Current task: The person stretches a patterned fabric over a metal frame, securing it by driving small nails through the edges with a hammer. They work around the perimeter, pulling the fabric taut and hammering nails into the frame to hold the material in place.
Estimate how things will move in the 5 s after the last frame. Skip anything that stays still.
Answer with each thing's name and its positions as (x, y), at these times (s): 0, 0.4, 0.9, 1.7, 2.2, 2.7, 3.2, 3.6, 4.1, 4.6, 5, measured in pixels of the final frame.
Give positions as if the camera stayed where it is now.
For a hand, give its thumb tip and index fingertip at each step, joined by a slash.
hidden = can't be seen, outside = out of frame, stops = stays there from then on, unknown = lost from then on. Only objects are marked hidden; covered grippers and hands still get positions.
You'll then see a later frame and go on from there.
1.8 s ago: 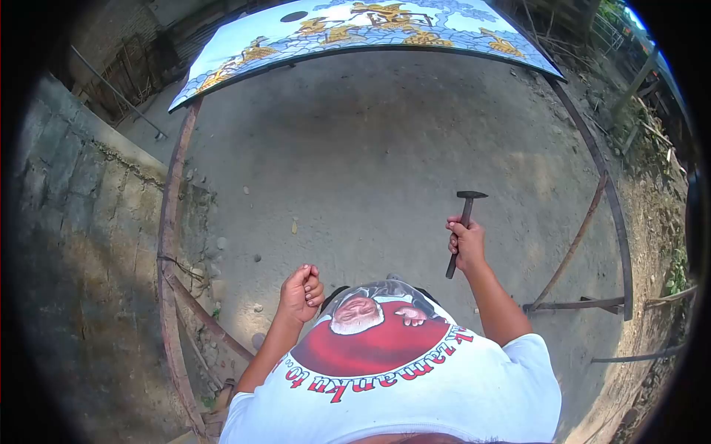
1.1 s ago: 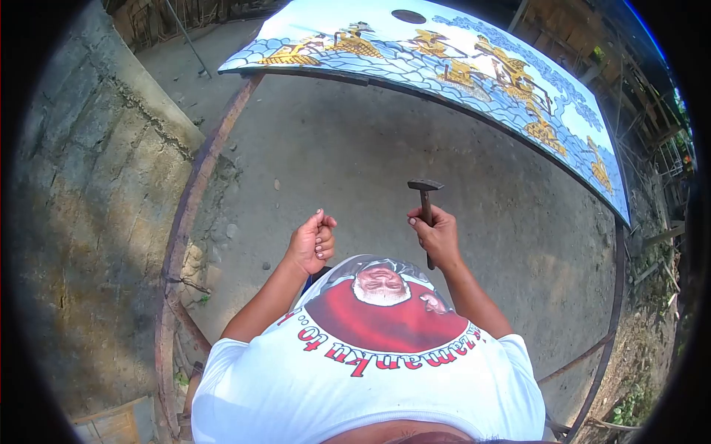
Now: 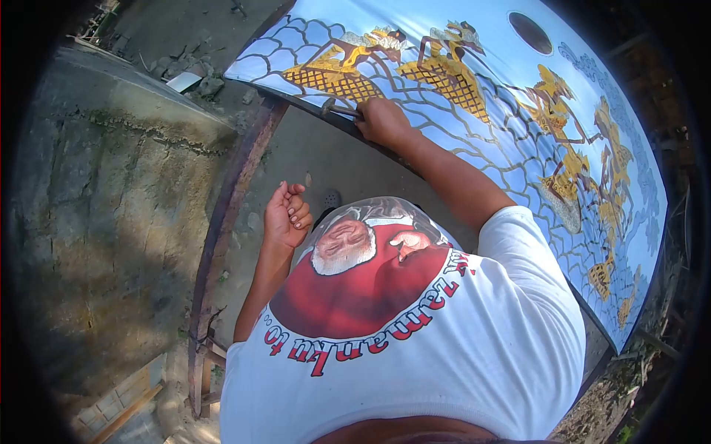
small dark hammer: (350, 112) (344, 105) (349, 97) (330, 118) (336, 115) (331, 110) (335, 110) (335, 109) (338, 105) (340, 114) (347, 126)
handful of silver tacks: (294, 219) hidden hidden hidden hidden hidden hidden hidden hidden hidden (297, 149)
left hand: (283, 179)/(299, 187) (312, 112)/(319, 125) (319, 102)/(322, 114) (324, 117)/(324, 120) (330, 118)/(325, 120) (331, 120)/(329, 131) (332, 120)/(329, 131) (332, 120)/(323, 130) (334, 118)/(329, 126) (326, 120)/(331, 134) (302, 119)/(313, 136)
right hand: (362, 119)/(363, 116) (354, 116)/(358, 111) (355, 108)/(360, 104) (344, 123)/(347, 119) (344, 124)/(346, 120) (334, 122)/(339, 117) (336, 123)/(342, 118) (339, 121)/(345, 120) (339, 123)/(344, 120) (339, 124)/(346, 120) (347, 137)/(356, 133)

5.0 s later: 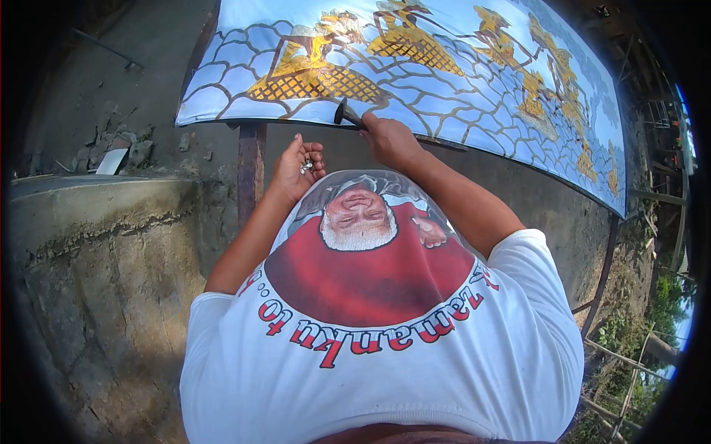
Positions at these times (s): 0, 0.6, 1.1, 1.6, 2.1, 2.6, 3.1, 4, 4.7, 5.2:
small dark hammer: (358, 121) (367, 153) (455, 186) (543, 222) (566, 210) (544, 164) (542, 162) (551, 153) (542, 159) (534, 166)
handful of silver tacks: (306, 166) (343, 162) (441, 191) (513, 225) (532, 202) (523, 186) hidden hidden hidden hidden
left hand: (296, 131)/(317, 145) (338, 119)/(378, 134) (436, 143)/(470, 169) (519, 186)/(533, 212) (542, 172)/(548, 198) (531, 168)/(532, 181) (532, 171)/(534, 182) (530, 161)/(526, 166) (524, 161)/(519, 169) (519, 160)/(516, 166)
right hand: (363, 132)/(370, 124) (375, 164)/(372, 151) (463, 196)/(454, 184) (536, 230)/(537, 224) (560, 210)/(560, 206) (545, 165)/(546, 164) (545, 164)/(546, 161) (548, 162)/(548, 161) (543, 165)/(541, 159) (535, 167)/(535, 163)

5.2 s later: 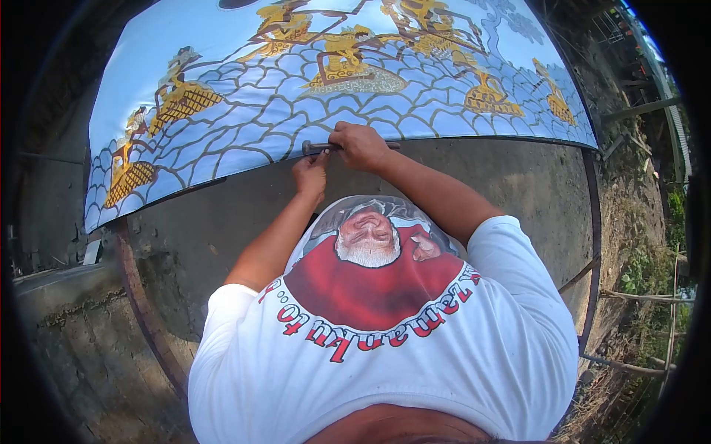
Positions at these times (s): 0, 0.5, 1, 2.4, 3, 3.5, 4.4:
small dark hammer: (336, 147) (331, 150) (331, 147) (356, 161) (351, 151) (356, 150) (503, 209)
handful of silver tacks: hidden hidden hidden hidden (322, 171) (334, 154) (494, 209)
left hand: (327, 148)/(325, 158) (326, 150)/(325, 150) (334, 150)/(329, 148) (317, 147)/(313, 159) (319, 136)/(340, 149) (344, 115)/(374, 132) (500, 172)/(519, 200)
right hand: (340, 146)/(337, 142) (342, 148)/(338, 139) (343, 145)/(340, 138) (353, 163)/(358, 160) (351, 155)/(352, 148) (365, 152)/(357, 135) (507, 214)/(510, 206)

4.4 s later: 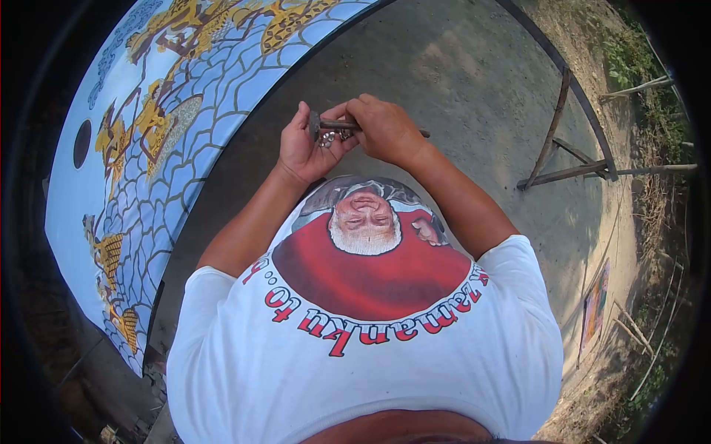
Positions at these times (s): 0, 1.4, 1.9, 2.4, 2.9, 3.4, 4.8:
small dark hammer: (347, 125) outside outside outside outside outside outside
handful of silver tacks: (330, 139) (392, 10) (415, 22) hidden hidden hidden hidden
left hand: (305, 96)/(356, 100) outside (403, 5)/(413, 8) (409, 10)/(415, 11) outside stops
right hand: (358, 125)/(353, 116) outside outside outside outside outside outside

